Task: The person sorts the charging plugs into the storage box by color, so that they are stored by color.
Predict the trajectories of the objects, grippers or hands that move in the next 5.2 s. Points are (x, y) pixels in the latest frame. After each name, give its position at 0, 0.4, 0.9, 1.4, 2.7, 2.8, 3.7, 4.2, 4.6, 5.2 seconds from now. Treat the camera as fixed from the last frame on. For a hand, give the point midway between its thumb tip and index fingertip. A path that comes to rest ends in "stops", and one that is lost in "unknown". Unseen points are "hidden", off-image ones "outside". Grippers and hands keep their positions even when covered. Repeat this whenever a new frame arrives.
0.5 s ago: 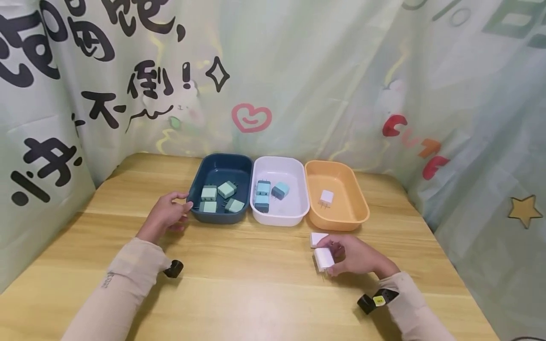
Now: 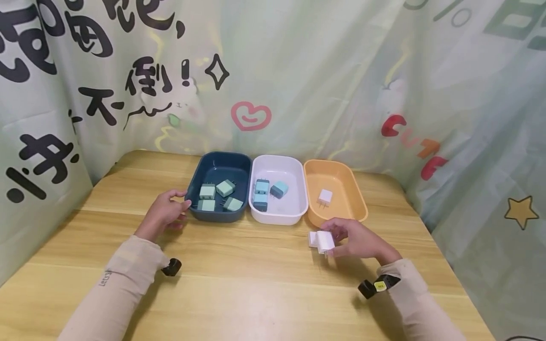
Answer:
white charging plug: (325, 242) (328, 225) (330, 209) (329, 200) (318, 185) (318, 185) (313, 191) stops
right hand: (328, 244) (333, 228) (335, 211) (334, 201) (322, 186) (322, 185) (330, 185) (337, 207) (335, 234) (322, 247)

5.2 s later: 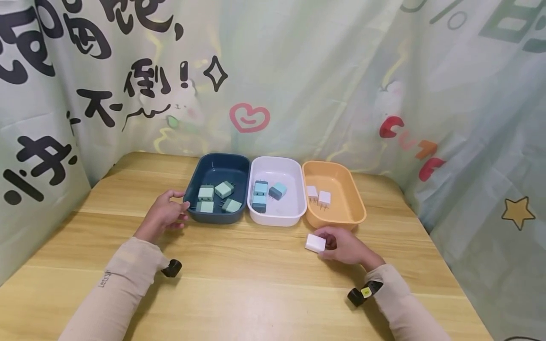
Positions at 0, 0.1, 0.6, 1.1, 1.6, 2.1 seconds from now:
white charging plug: (316, 243) (316, 243) (319, 236) (324, 224) (330, 209) (336, 198)
right hand: (321, 248) (321, 249) (325, 240) (330, 228) (336, 212) (341, 201)

